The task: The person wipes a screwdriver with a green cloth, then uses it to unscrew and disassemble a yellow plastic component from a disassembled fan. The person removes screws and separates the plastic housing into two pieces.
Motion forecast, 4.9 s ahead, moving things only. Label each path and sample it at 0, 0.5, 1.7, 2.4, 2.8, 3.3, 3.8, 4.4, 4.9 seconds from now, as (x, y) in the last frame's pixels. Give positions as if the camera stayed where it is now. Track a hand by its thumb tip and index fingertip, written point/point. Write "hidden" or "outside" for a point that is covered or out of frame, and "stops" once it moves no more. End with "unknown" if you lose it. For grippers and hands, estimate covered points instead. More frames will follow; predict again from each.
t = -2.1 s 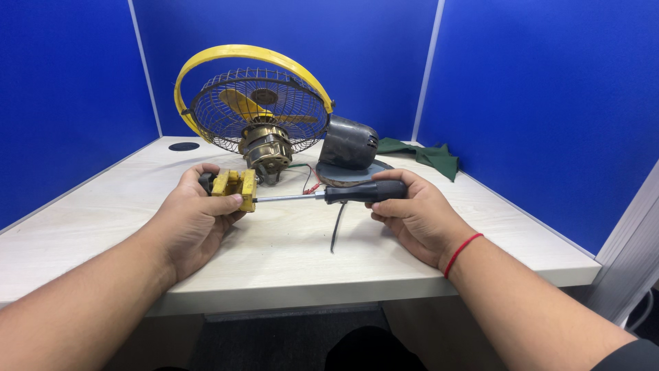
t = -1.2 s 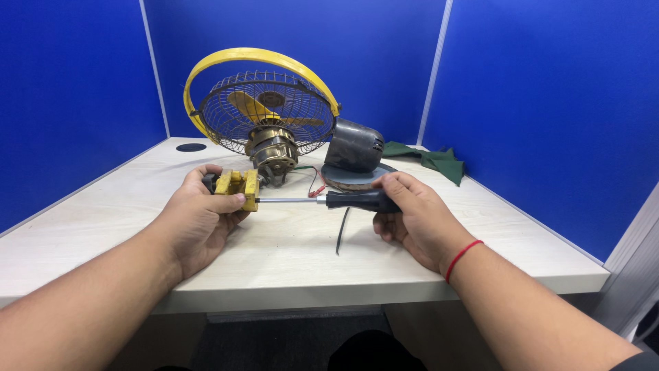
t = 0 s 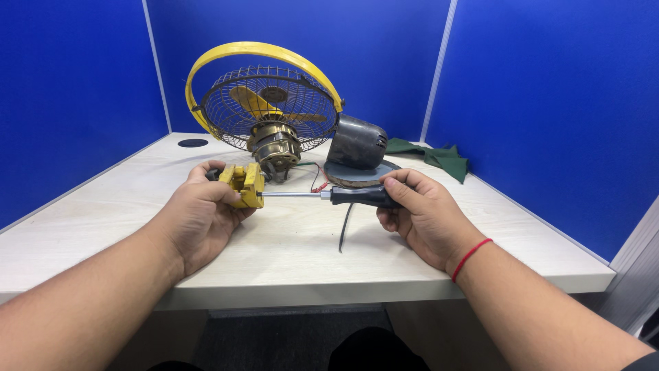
yellow housing half with black knob: (223, 178) (222, 181) (223, 178) (225, 183) (224, 181) (225, 183) stops
hollow yellow housing half: (251, 185) (243, 182) (254, 180) (258, 186) (257, 182) (258, 183) (264, 189) stops
left hand: (235, 195)/(227, 163) (227, 181)/(221, 163) (250, 198)/(226, 158) (252, 204)/(244, 166) (253, 195)/(246, 168) (250, 194)/(247, 168) (257, 208)/(252, 167) (259, 210)/(252, 167) (255, 200)/(251, 169)
right hand: (387, 179)/(380, 183) (390, 187)/(387, 177) (390, 195)/(384, 181) (397, 186)/(388, 181) (396, 178)/(389, 174) (392, 174)/(390, 179) (412, 172)/(393, 176) (400, 190)/(385, 180) (390, 195)/(389, 173)

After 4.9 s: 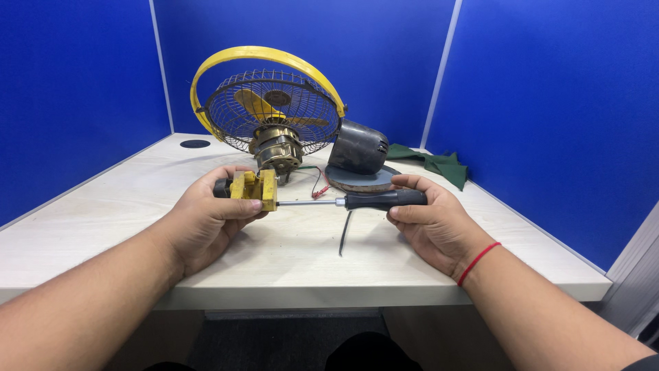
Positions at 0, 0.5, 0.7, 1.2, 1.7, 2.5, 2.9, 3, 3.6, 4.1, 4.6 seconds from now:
left hand: (258, 203)/(255, 172) (255, 200)/(253, 172) (255, 201)/(253, 173) (260, 203)/(255, 174) (259, 198)/(254, 175) (257, 196)/(252, 176) (261, 199)/(257, 178) (261, 199)/(257, 179) (271, 200)/(265, 178) (263, 197)/(257, 177) (260, 194)/(254, 177)
right hand: (392, 201)/(391, 179) (401, 201)/(407, 183) (399, 203)/(398, 183) (399, 195)/(403, 181) (406, 179)/(387, 192) (397, 185)/(389, 188) (400, 197)/(399, 179) (403, 183)/(395, 183) (406, 210)/(407, 180) (402, 197)/(399, 181) (397, 191)/(392, 189)

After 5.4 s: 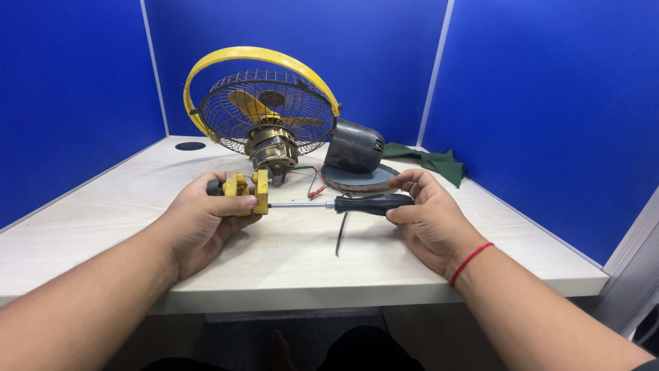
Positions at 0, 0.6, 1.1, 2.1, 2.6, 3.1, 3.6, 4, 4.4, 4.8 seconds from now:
right hand: (391, 210)/(394, 178) (390, 204)/(396, 179) (394, 191)/(387, 187) (399, 206)/(404, 176) (399, 198)/(398, 184) (394, 187)/(385, 192) (390, 188)/(378, 194) (385, 215)/(392, 183) (388, 193)/(386, 188) (389, 191)/(382, 199)

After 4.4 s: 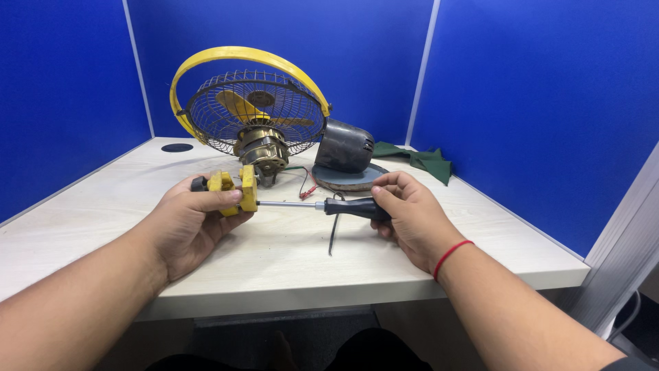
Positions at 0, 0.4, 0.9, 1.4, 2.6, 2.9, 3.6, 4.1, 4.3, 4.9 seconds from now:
black-handled screwdriver: (336, 206) (331, 208) (327, 208) (332, 205) (341, 206) (327, 209) (318, 208) stops
yellow housing half with black knob: (214, 185) (211, 188) (205, 189) (211, 190) (215, 189) (225, 192) (231, 196) (226, 193) (233, 197) (231, 195)
hollow yellow housing half: (248, 188) (245, 192) (239, 191) (245, 192) (249, 187) (258, 192) (283, 197) (289, 201) (297, 195) (295, 195)
left hand: (239, 191)/(238, 180) (239, 196)/(236, 181) (232, 195)/(229, 182) (238, 195)/(234, 184) (236, 181)/(245, 185) (247, 186)/(251, 186) (254, 192)/(256, 190) (253, 209)/(242, 182) (258, 221)/(248, 182) (241, 225)/(238, 178)
right hand: (373, 191)/(371, 186) (373, 189)/(367, 197) (369, 185)/(363, 192) (375, 191)/(376, 180) (369, 212)/(371, 197) (348, 219)/(354, 198) (273, 226)/(280, 175) (284, 227)/(288, 183) (288, 218)/(300, 177) (293, 214)/(303, 180)

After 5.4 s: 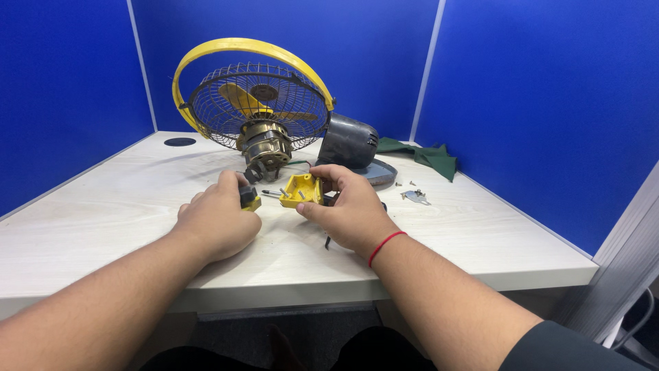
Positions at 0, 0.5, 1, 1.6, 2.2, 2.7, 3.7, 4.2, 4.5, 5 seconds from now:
yellow housing half with black knob: (248, 198) (250, 201) (219, 179) (224, 188) (234, 200) stops
hollow yellow housing half: (302, 192) (313, 182) (304, 193) (308, 192) (304, 184) (308, 186) (316, 192) stops
long metal screw: (284, 193) (257, 190) stops
left hand: (246, 220)/(240, 184) (247, 220)/(241, 183) (226, 197)/(223, 171) (221, 205)/(227, 175) (230, 220)/(245, 195) (234, 221)/(244, 195) unknown
right hand: (299, 208)/(308, 173) (311, 190)/(322, 169) (301, 201)/(307, 181) (305, 201)/(308, 184) (312, 183)/(314, 186) (309, 194)/(307, 178) (316, 192)/(299, 186) (317, 193)/(297, 189) (318, 193)/(299, 188) (321, 190)/(305, 184)

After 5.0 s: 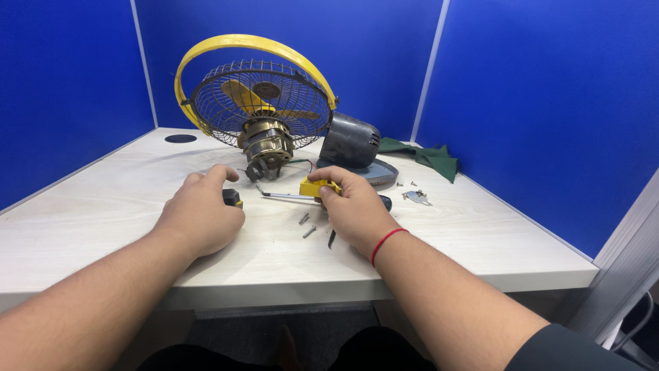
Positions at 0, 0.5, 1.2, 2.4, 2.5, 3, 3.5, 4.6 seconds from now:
yellow housing half with black knob: (233, 198) (236, 195) (249, 198) (275, 201) (275, 197) (271, 195) stops
hollow yellow housing half: (318, 188) (319, 175) (510, 218) (512, 224) stops
left hand: (229, 216)/(230, 175) (243, 210)/(225, 165) (253, 218)/(245, 153) (281, 236)/(267, 176) (282, 230)/(271, 174) (274, 220)/(270, 183) (272, 217)/(272, 186) (272, 215)/(272, 187)
right hand: (322, 188)/(307, 182) (322, 180)/(331, 161) (479, 218)/(508, 186) (302, 186)/(287, 180) (300, 186)/(284, 178) (295, 214)/(295, 173) (295, 209)/(281, 176) (290, 210)/(294, 177)

